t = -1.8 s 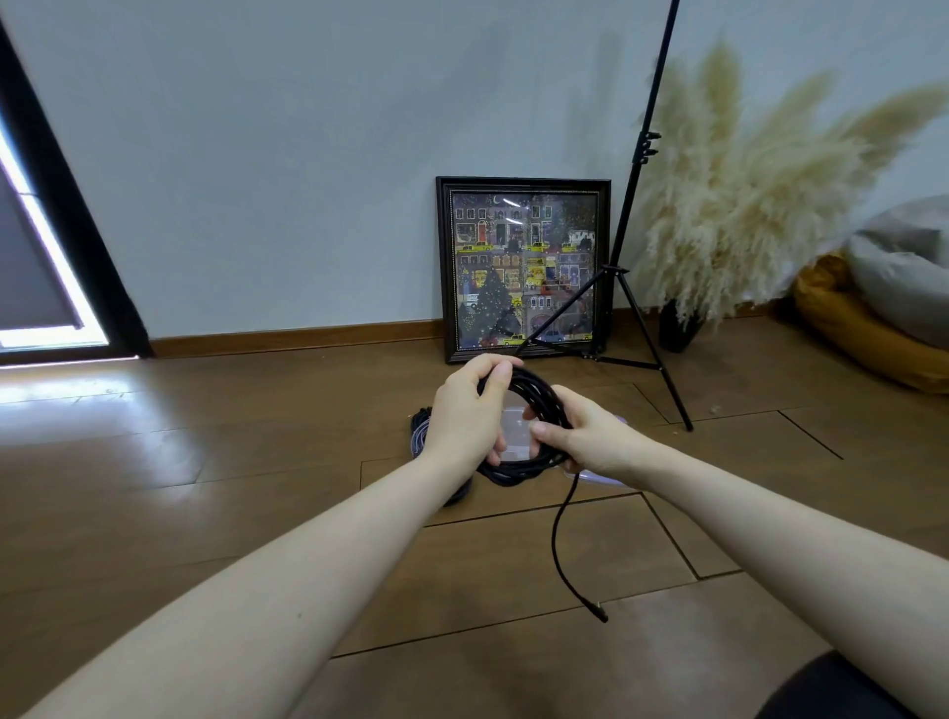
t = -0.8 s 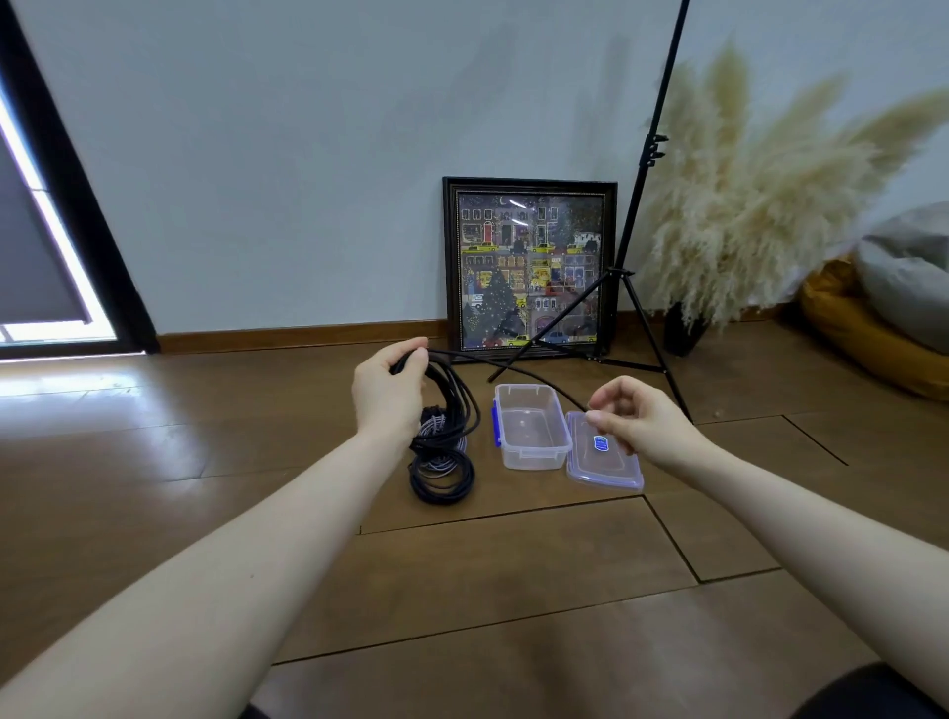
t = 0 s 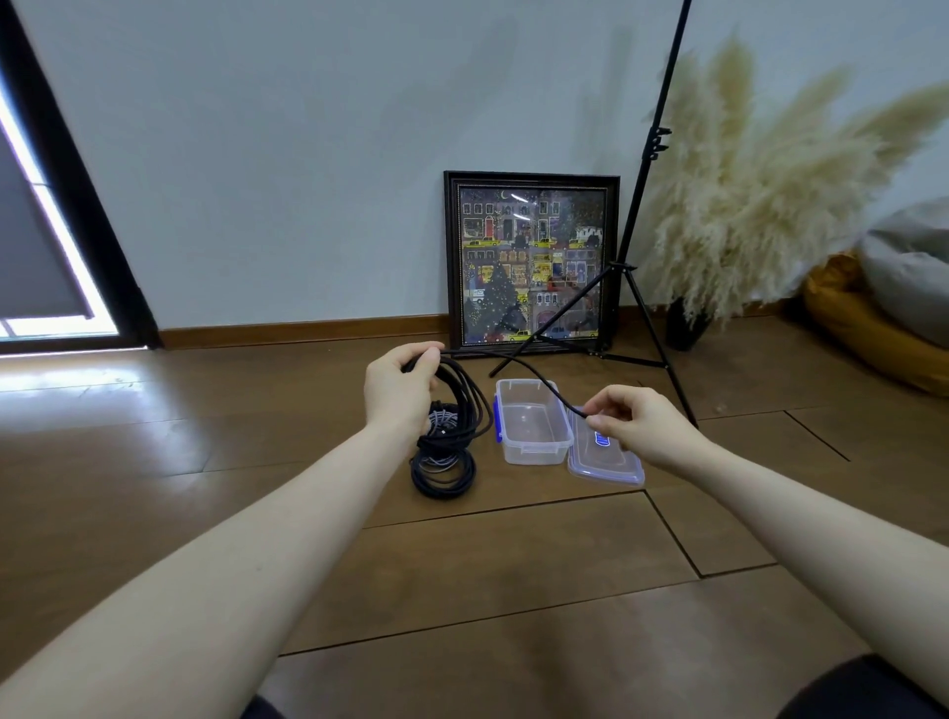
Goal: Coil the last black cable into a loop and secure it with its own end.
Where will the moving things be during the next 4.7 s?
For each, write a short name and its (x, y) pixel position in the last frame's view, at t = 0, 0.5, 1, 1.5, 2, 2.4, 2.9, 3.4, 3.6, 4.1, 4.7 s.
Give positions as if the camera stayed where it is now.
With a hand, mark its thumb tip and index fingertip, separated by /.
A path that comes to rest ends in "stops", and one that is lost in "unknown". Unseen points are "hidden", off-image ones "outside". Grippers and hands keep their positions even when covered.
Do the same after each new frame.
thin black coiled cable: (449, 403) (485, 425) (503, 438) (518, 439) (522, 438) (535, 462) (541, 456) (553, 447) (551, 442) (536, 432) (533, 438)
left hand: (428, 350)/(442, 345) (475, 369)/(491, 371) (504, 378)/(521, 384) (517, 376)/(534, 383) (513, 380)/(527, 387) (543, 398)/(544, 421) (561, 415)/(561, 409) (563, 391)/(571, 385) (563, 390)/(566, 379) (531, 372)/(534, 374) (529, 382)/(531, 383)
right hand: (590, 417)/(584, 415) (570, 405)/(562, 381) (548, 414)/(537, 412) (530, 412)/(519, 420) (514, 436)/(520, 420) (538, 391)/(551, 406) (552, 371)/(566, 405) (562, 374)/(578, 383) (561, 372)/(557, 385) (542, 393)/(528, 405) (526, 421)/(534, 399)

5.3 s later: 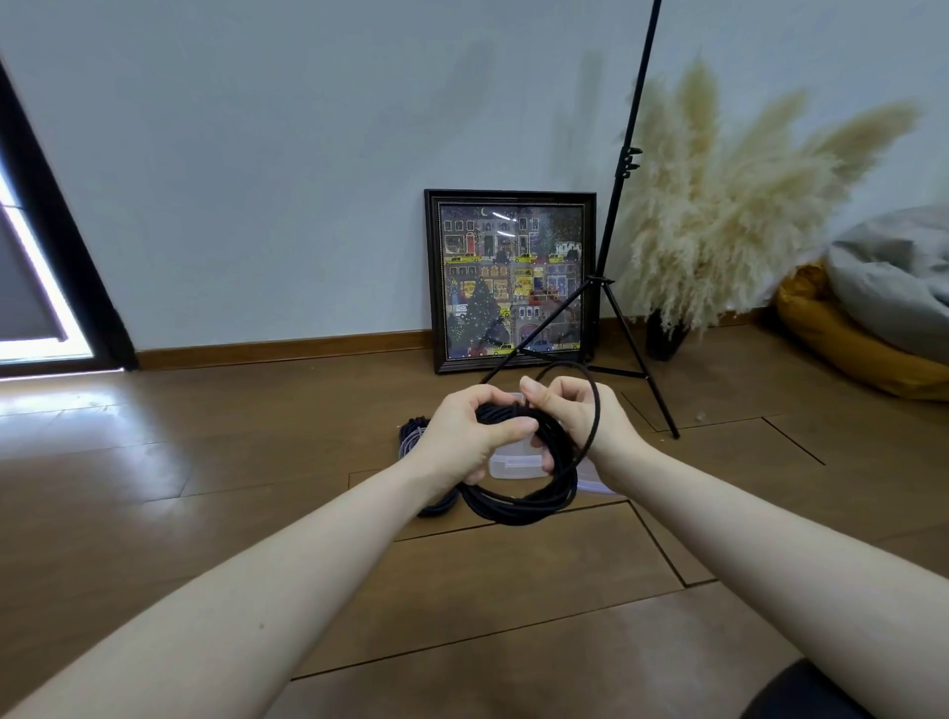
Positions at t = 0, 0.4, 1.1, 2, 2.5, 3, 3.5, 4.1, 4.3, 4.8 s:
thin black coiled cable: (517, 464) (519, 448) (512, 451) (503, 448) (507, 448) (506, 452) (526, 464) (500, 454) (505, 449) (507, 449)
left hand: (531, 418)/(518, 408) (523, 395)/(513, 395) (518, 399)/(507, 401) (506, 402)/(506, 390) (509, 396)/(509, 395) (505, 400)/(506, 395) (538, 405)/(529, 404) (510, 401)/(503, 399) (509, 397)/(503, 397) (507, 393)/(508, 395)
right hand: (521, 379)/(542, 410) (534, 362)/(547, 393) (522, 387)/(498, 366) (519, 432)/(513, 407) (508, 445)/(514, 408) (502, 405)/(508, 413) (534, 364)/(540, 422) (512, 420)/(500, 369) (523, 428)/(503, 404) (500, 440)/(500, 425)

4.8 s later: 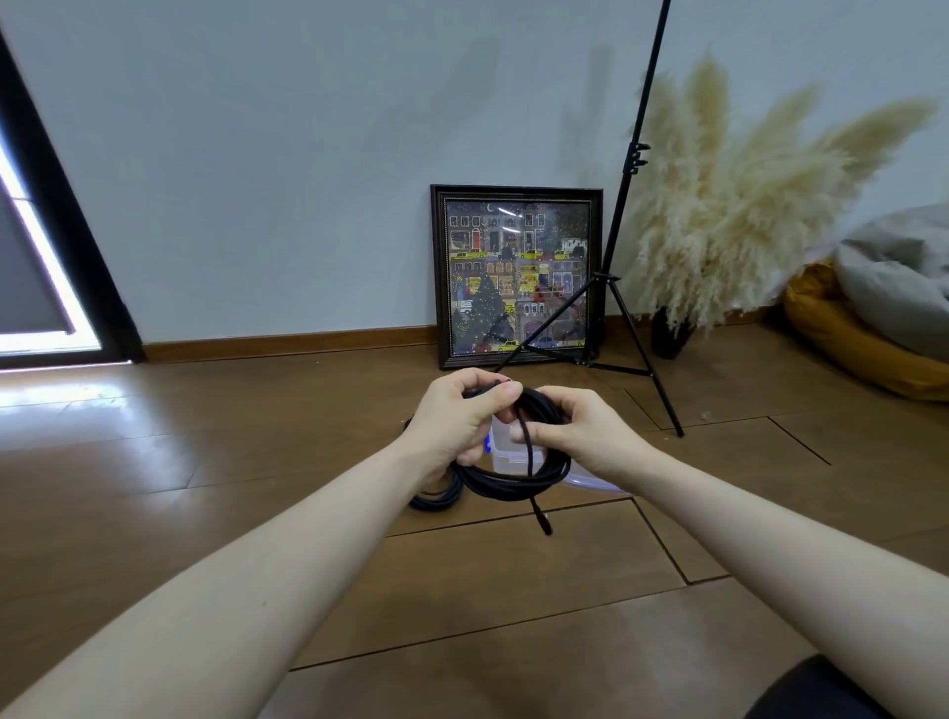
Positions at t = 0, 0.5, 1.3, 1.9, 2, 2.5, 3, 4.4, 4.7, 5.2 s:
thin black coiled cable: (513, 443) (521, 450) (499, 431) (505, 441) (507, 445) (510, 441) (509, 438) (508, 446) (516, 442) (532, 429)
left hand: (514, 388)/(514, 390) (530, 398)/(523, 393) (499, 377)/(490, 391) (512, 389)/(502, 392) (516, 392)/(507, 393) (519, 387)/(510, 392) (511, 393)/(510, 381) (527, 404)/(507, 386) (520, 412)/(503, 382) (521, 403)/(514, 383)
right hand: (506, 435)/(506, 419) (536, 364)/(531, 433) (517, 397)/(506, 355) (520, 423)/(507, 426) (531, 433)/(514, 433) (503, 438)/(510, 430) (508, 407)/(518, 390) (523, 389)/(515, 357) (529, 383)/(515, 356) (558, 369)/(546, 342)

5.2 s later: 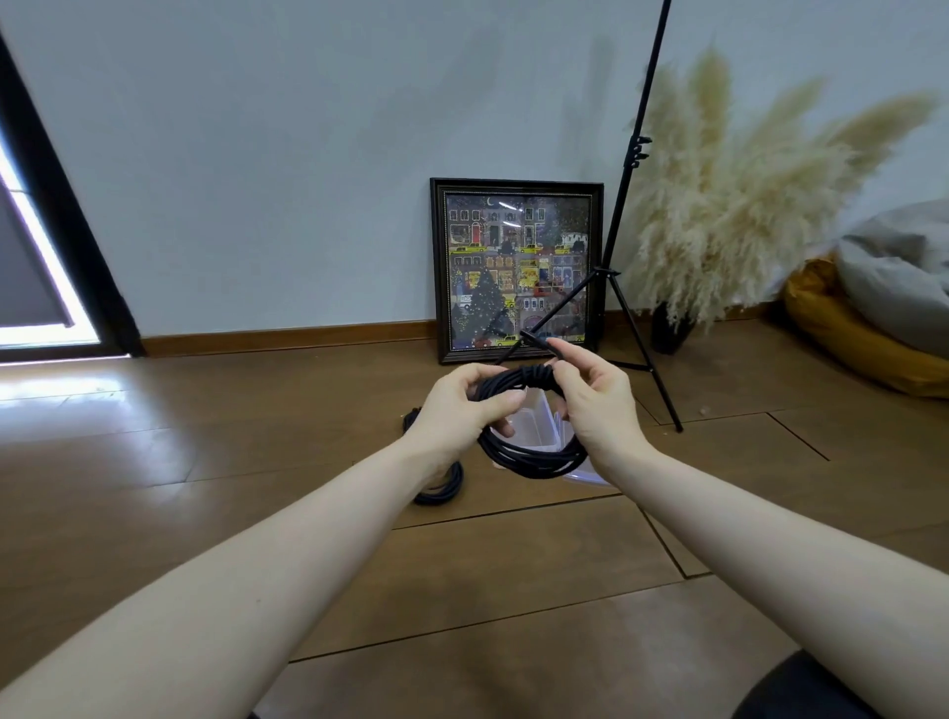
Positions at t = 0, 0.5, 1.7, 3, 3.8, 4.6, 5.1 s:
thin black coiled cable: (531, 422) (523, 417) (523, 424) (528, 420) (514, 422) (496, 404) (479, 404)
left hand: (520, 397)/(513, 377) (511, 380)/(491, 366) (520, 386)/(496, 396) (514, 371)/(508, 363) (510, 380)/(507, 359) (460, 361)/(468, 347) (452, 352)/(465, 338)
right hand: (557, 362)/(546, 336) (553, 359)/(545, 332) (551, 372)/(530, 346) (548, 362)/(528, 359) (542, 358)/(522, 363) (515, 425)/(508, 371) (509, 414)/(498, 372)

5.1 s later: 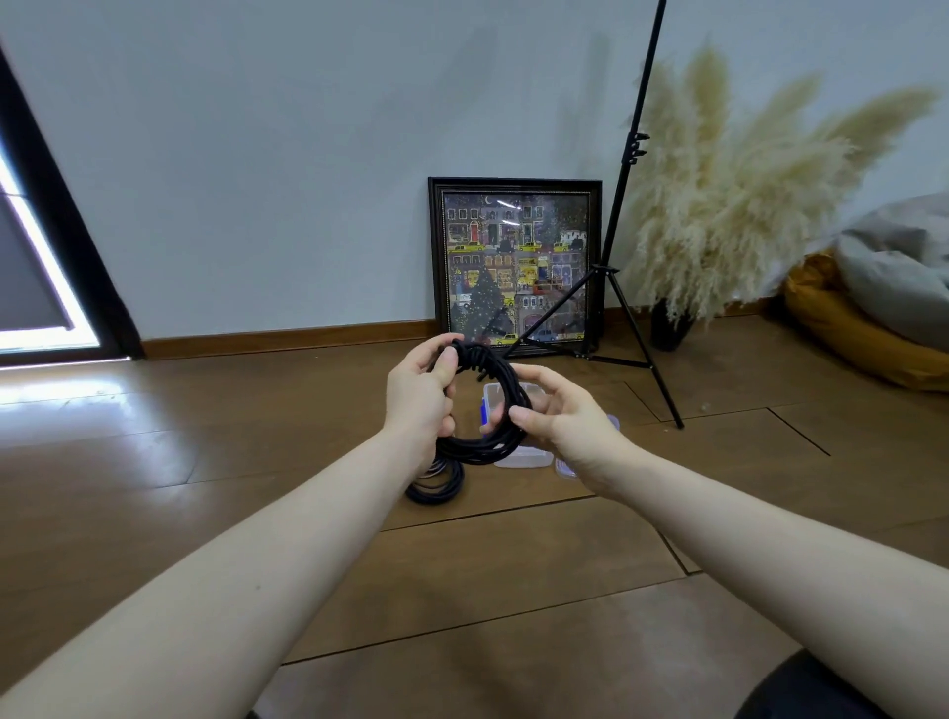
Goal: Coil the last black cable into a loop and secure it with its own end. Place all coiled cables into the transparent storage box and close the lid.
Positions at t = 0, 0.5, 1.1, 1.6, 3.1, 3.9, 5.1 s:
thin black coiled cable: (477, 403) (503, 404) (518, 405) (510, 413) (517, 409) (502, 373) (519, 412)
left hand: (450, 351)/(464, 337) (479, 361)/(481, 331) (491, 414)/(479, 352) (481, 427)/(490, 339) (501, 406)/(502, 371) (482, 369)/(491, 340) (504, 411)/(499, 396)
right hand: (508, 413)/(496, 371) (535, 393)/(517, 358) (554, 399)/(539, 363) (550, 402)/(531, 364) (535, 413)/(529, 383) (513, 375)/(514, 353) (529, 408)/(526, 393)

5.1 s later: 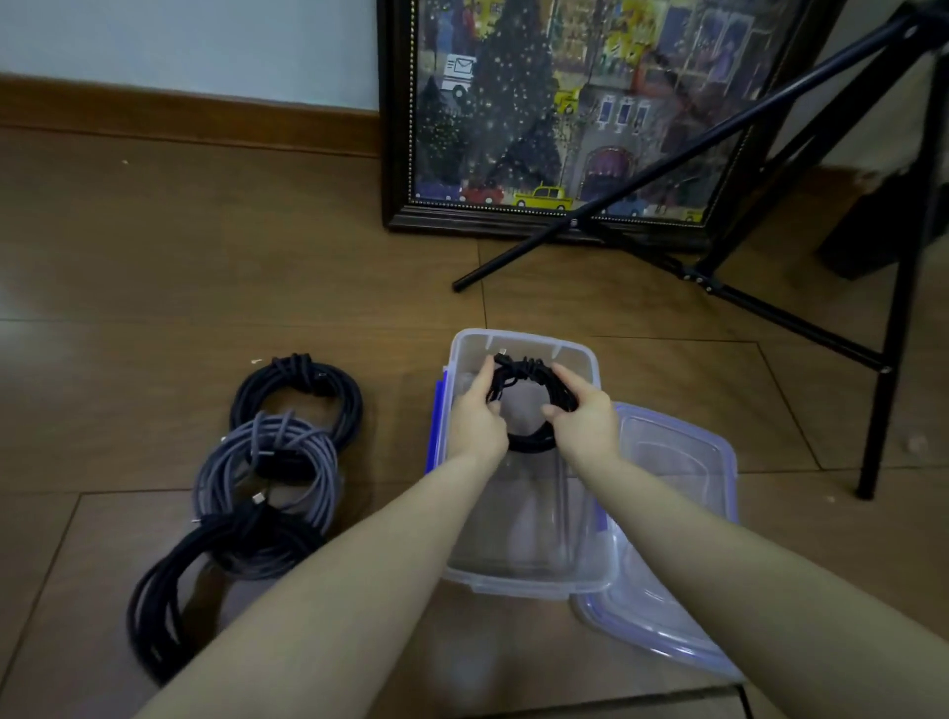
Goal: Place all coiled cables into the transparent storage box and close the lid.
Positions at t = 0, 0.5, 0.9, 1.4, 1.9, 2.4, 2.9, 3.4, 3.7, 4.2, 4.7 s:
thick black coiled cable: (222, 600) (222, 600) (222, 600) (222, 600) (222, 600) (237, 604) (395, 503) (542, 427) (534, 418) (525, 415) (516, 416)
left hand: (489, 406)/(487, 358) (485, 395)/(471, 367) (500, 397)/(471, 359) (310, 421)/(300, 365) (176, 582)/(158, 519) (177, 601)/(164, 535) (335, 522)/(327, 418) (497, 435)/(481, 357) (487, 430)/(474, 354) (481, 426)/(473, 349) (489, 450)/(499, 384)
right hand: (550, 409)/(552, 364) (538, 419)/(553, 375) (522, 415)/(548, 366) (413, 484)/(427, 411) (314, 608)/(316, 524) (315, 611)/(327, 530) (473, 528)/(489, 453) (606, 453)/(615, 405) (593, 443)/(600, 398) (581, 433)/(590, 393) (536, 452)/(542, 397)

